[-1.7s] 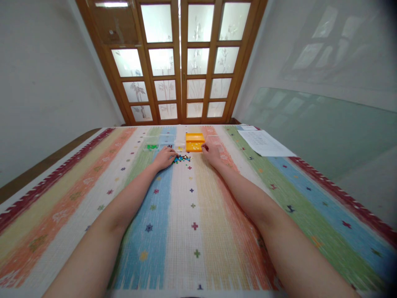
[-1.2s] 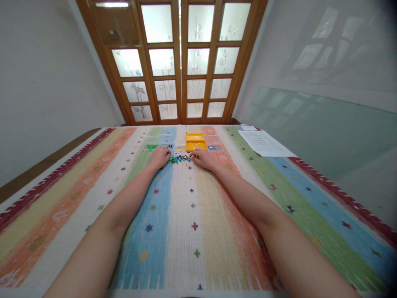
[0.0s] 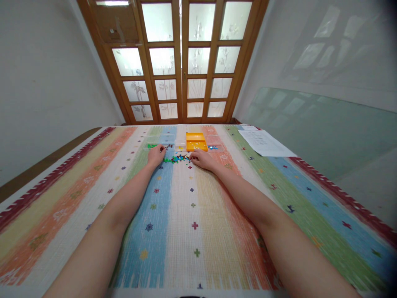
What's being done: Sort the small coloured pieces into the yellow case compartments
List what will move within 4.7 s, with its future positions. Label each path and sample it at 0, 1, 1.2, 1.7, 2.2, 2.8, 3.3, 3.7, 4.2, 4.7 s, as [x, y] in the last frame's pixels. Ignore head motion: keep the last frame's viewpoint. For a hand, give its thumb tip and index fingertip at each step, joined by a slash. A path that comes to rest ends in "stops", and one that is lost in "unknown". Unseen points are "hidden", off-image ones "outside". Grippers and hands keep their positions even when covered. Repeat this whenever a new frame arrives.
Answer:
left hand: [165, 151]/[165, 151] [151, 145]/[151, 143] [151, 146]/[151, 142] [158, 148]/[161, 146] [168, 152]/[172, 151] [171, 153]/[174, 153] [170, 153]/[173, 153] [170, 156]/[174, 156] [173, 158]/[174, 158] [169, 152]/[170, 152]
right hand: [192, 160]/[190, 161] [195, 155]/[192, 155] [196, 154]/[192, 155] [212, 144]/[210, 144] [205, 148]/[202, 148] [195, 157]/[193, 158] [205, 146]/[203, 144] [203, 148]/[201, 142] [202, 148]/[199, 143] [202, 148]/[199, 144]

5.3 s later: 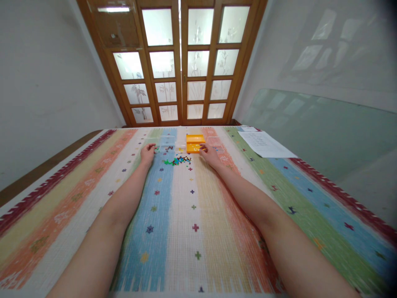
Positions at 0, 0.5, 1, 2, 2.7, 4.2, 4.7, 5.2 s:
left hand: [155, 147]/[156, 145] [156, 149]/[158, 146] [179, 167]/[180, 156] [181, 162]/[178, 154] [182, 163]/[182, 157] [168, 161]/[169, 158] [164, 160]/[167, 158] [163, 157]/[165, 157]
right hand: [201, 150]/[199, 146] [201, 151]/[199, 147] [199, 152]/[196, 148] [187, 162]/[191, 158] [188, 162]/[185, 158] [192, 160]/[192, 160] [192, 160]/[192, 160] [196, 159]/[192, 160]

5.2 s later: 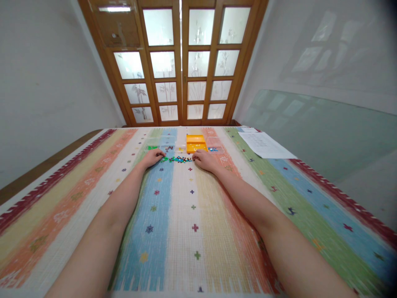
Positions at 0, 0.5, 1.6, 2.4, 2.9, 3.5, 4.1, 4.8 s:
left hand: [163, 157]/[165, 157] [162, 158]/[164, 157] [159, 153]/[159, 153] [155, 148]/[155, 143] [169, 161]/[172, 160] [168, 160]/[171, 161] [169, 160]/[170, 160] [167, 150]/[167, 150]
right hand: [196, 159]/[192, 160] [191, 162]/[190, 163] [211, 146]/[208, 146] [208, 148]/[205, 148] [205, 149]/[202, 149] [203, 151]/[200, 150] [195, 160]/[193, 160] [195, 156]/[193, 158]

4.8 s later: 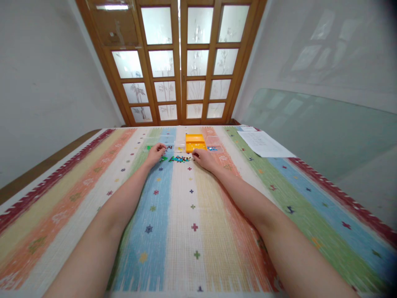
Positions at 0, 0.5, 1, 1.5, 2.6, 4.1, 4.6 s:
left hand: [166, 150]/[166, 149] [165, 149]/[167, 145] [166, 152]/[168, 149] [162, 158]/[165, 157] [160, 154]/[159, 155] [160, 153]/[162, 152] [163, 159]/[164, 158]
right hand: [195, 156]/[192, 157] [196, 156]/[192, 156] [199, 152]/[195, 150] [202, 149]/[201, 144] [202, 149]/[200, 146] [193, 159]/[192, 160] [200, 151]/[198, 150]

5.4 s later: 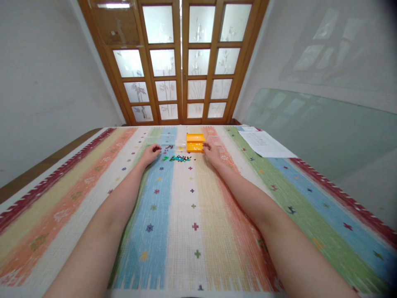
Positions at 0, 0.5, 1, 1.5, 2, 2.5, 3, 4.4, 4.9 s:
left hand: [161, 152]/[161, 150] [153, 146]/[154, 144] [151, 149]/[153, 142] [165, 156]/[166, 156] [166, 157]/[166, 157] [163, 152]/[164, 153] [160, 150]/[162, 148] [152, 145]/[153, 143] [160, 150]/[162, 147]
right hand: [205, 148]/[202, 144] [203, 149]/[200, 145] [202, 149]/[199, 146] [202, 149]/[199, 146] [198, 157]/[195, 158] [196, 159]/[195, 159] [198, 157]/[197, 157] [201, 153]/[198, 152] [206, 149]/[202, 144]

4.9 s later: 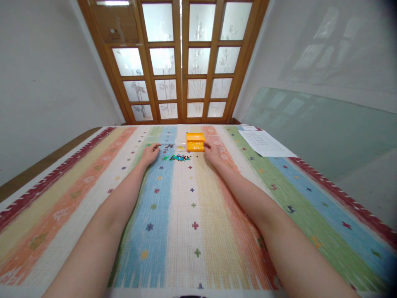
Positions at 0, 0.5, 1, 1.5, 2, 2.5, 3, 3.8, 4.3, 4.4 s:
left hand: [160, 149]/[162, 146] [165, 153]/[167, 153] [171, 157]/[173, 156] [171, 158]/[173, 157] [171, 157]/[172, 158] [171, 158]/[174, 158] [169, 155]/[172, 155] [165, 146]/[166, 144] [163, 145]/[165, 143] [162, 145]/[164, 143]

